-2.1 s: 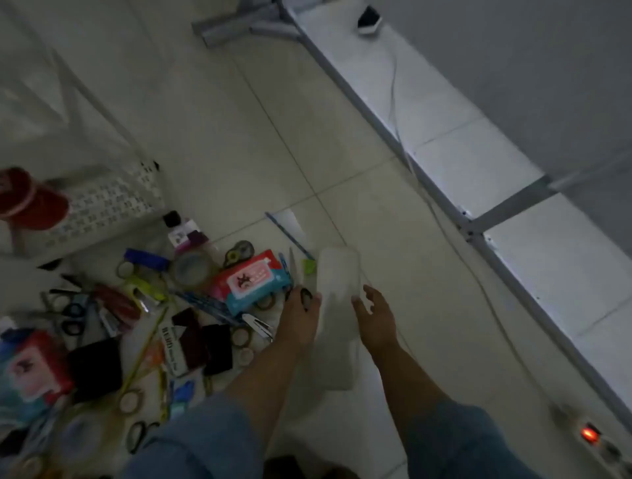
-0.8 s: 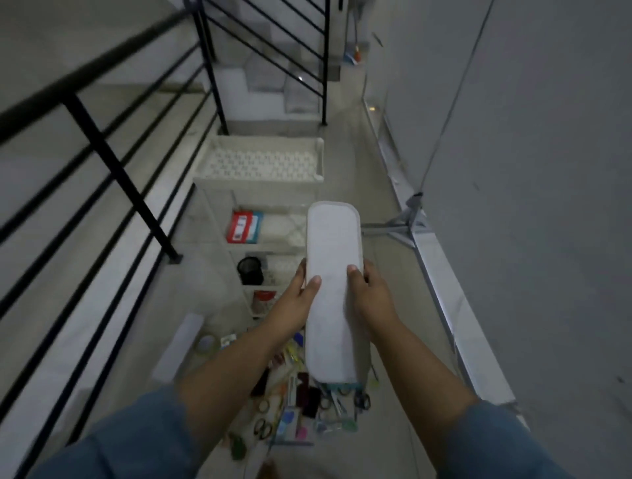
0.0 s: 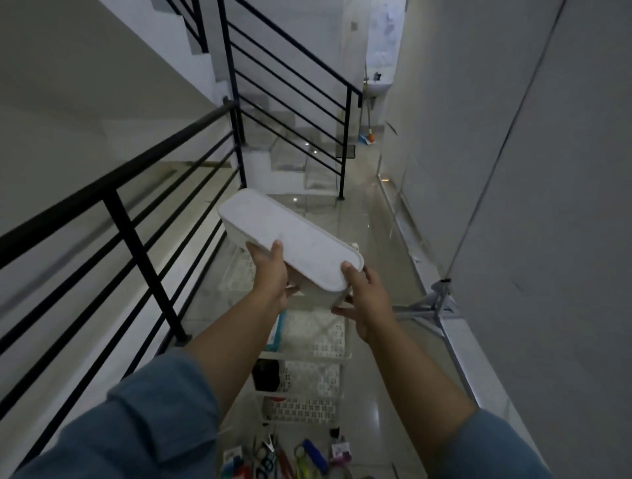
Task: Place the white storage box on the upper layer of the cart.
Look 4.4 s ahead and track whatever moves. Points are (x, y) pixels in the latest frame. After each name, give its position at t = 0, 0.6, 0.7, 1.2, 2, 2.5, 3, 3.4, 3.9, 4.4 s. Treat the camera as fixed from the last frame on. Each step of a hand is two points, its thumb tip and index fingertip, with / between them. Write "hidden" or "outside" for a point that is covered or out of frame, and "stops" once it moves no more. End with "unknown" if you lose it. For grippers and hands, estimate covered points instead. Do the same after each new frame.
long white lidded storage box: (289, 244) (290, 253) (291, 260) (293, 253) (300, 241) stops
long white lidded storage box: (174, 464) (174, 464) (174, 464) (174, 464) (174, 464) (174, 464) (174, 464) (174, 464) (161, 462) (132, 400)
left hand: (279, 241)/(249, 240) (295, 297)/(286, 276) (297, 302)/(288, 281) (303, 311)/(289, 289) (292, 300)/(277, 279) (179, 389)/(174, 371) (95, 438)/(93, 433) (151, 464)/(136, 465) (148, 471)/(142, 477) (102, 411)/(97, 409)
right hand: (345, 263)/(350, 261) (336, 242)/(336, 244) (342, 247)/(343, 247) (315, 266)/(302, 253) (316, 277)/(316, 254) (226, 393)/(223, 377) (149, 448)/(151, 442) (171, 472)/(175, 476) (163, 478)/(174, 464) (136, 420)/(157, 395)

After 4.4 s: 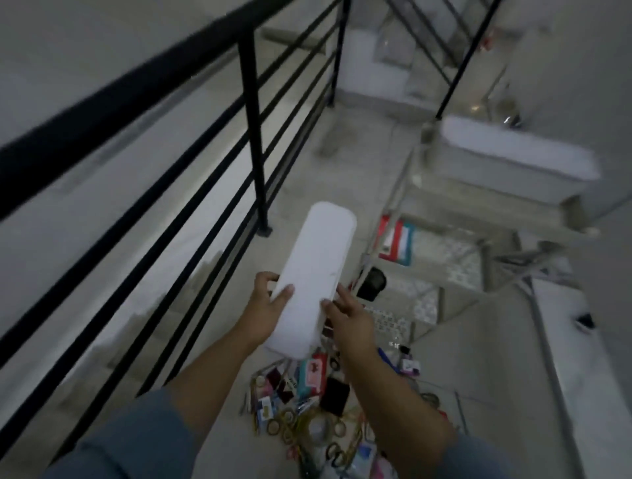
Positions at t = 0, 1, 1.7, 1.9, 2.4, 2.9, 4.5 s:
long white lidded storage box: (312, 278) (546, 200) (531, 172) (520, 177) (525, 178) (514, 176) (519, 187)
left hand: (291, 282)/(281, 278) (519, 152)/(498, 137) (461, 149)/(436, 151) (456, 155)/(431, 158) (493, 188)/(479, 146) (524, 188)/(509, 155) (447, 323)/(442, 296)
right hand: (320, 299)/(332, 280) outside (629, 175)/(593, 187) (607, 189)/(587, 199) (563, 192)/(579, 169) (582, 163)/(574, 155) (497, 341)/(489, 320)

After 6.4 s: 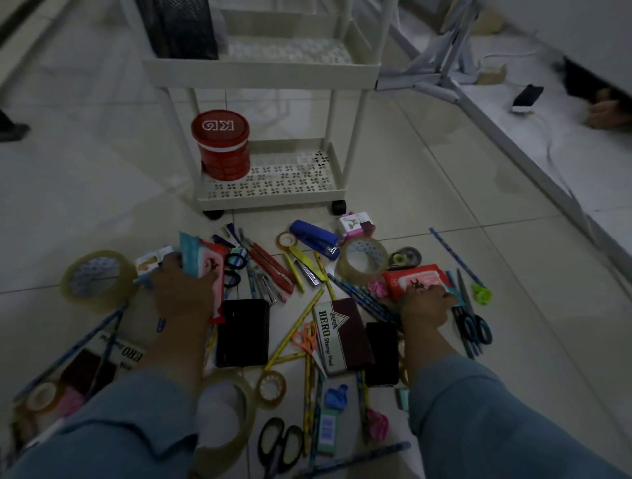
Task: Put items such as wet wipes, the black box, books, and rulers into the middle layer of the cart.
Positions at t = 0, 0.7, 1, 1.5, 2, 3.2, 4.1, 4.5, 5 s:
red and teal wet wipes pack: (204, 275) (262, 254) (250, 277) (245, 258) hidden hidden hidden hidden hidden
red and teal wet wipes pack: (419, 283) (376, 228) (278, 236) (251, 202) outside outside outside stops
left hand: (219, 267)/(187, 260) (266, 241)/(248, 236) (240, 218)/(260, 232) (247, 188)/(250, 191) outside unknown
right hand: (414, 285)/(437, 293) (369, 241)/(392, 220) (287, 244)/(298, 215) (261, 198)/(279, 170) outside outside outside outside (331, 297)/(327, 295)

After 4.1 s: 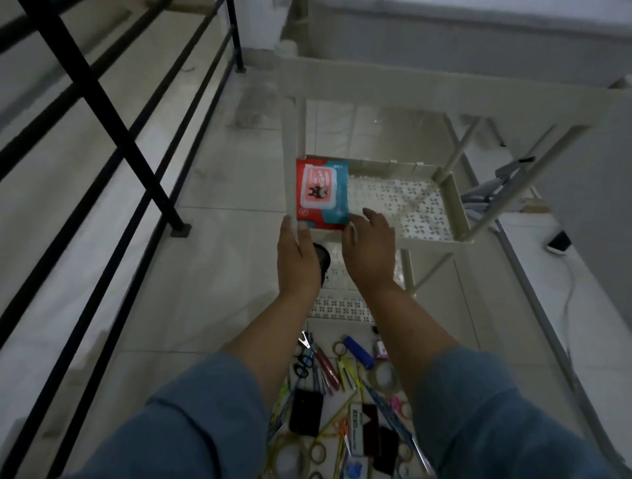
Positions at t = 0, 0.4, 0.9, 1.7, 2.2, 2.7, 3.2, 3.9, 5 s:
larger black box: (306, 412) (306, 412) (309, 409) (309, 405) (324, 413) (375, 318) (422, 193) (402, 207) (412, 200)
smaller black box: (386, 450) (386, 450) (387, 450) (387, 450) (408, 441) (455, 356) (539, 305) (529, 313) (509, 307)
left hand: (300, 222)/(286, 212) (325, 339)/(326, 331) (318, 414)/(304, 399) (328, 418)/(305, 395) (341, 420)/(319, 399) (405, 323)/(374, 289) (460, 164)/(436, 171) (407, 193)/(390, 189) (420, 195)/(402, 184)
right hand: (350, 228)/(353, 213) (361, 345)/(356, 337) (363, 424)/(361, 420) (390, 448)/(399, 441) (411, 436)/(419, 424) (457, 348)/(463, 331) (527, 303)/(529, 287) (517, 310)/(518, 296) (484, 306)/(484, 296)

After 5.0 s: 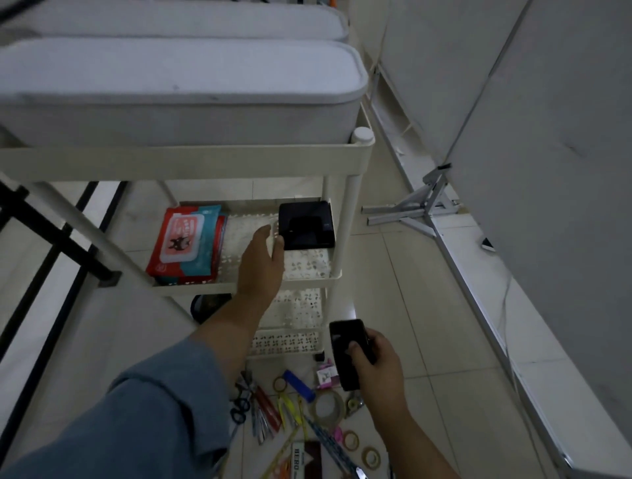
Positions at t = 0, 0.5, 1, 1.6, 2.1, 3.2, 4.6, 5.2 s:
smaller black box: (351, 353) (267, 286) (286, 203) (284, 202) (291, 201) (297, 202) (302, 204) (302, 204)
left hand: (278, 238)/(267, 226) (215, 275)/(217, 260) (232, 290)/(240, 279) (243, 297)/(243, 270) (243, 297)/(244, 271) (242, 298)/(242, 266) (172, 435)/(186, 391) outside
right hand: (352, 344)/(350, 334) (283, 282)/(271, 272) (299, 211)/(302, 186) (272, 199)/(289, 201) (275, 201)/(291, 190) (274, 207)/(301, 183) (231, 397)/(237, 375) (283, 472)/(291, 459)

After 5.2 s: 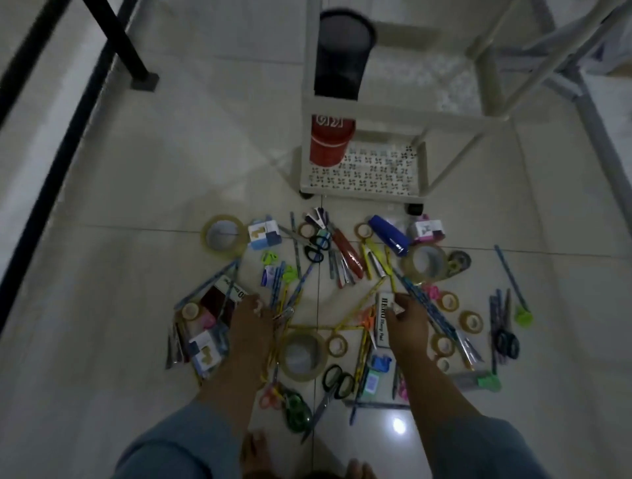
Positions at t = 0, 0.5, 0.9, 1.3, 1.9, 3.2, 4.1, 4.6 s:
Hero stamp pad box: (387, 319) (396, 316) (395, 321) (367, 300) (434, 35) outside outside outside
Hero stamp pad box: (226, 299) (238, 293) (250, 287) (265, 280) outside hidden hidden hidden
right hand: (387, 308)/(395, 299) (383, 317)/(414, 309) (382, 320)/(401, 310) (369, 293)/(377, 279) outside outside outside outside

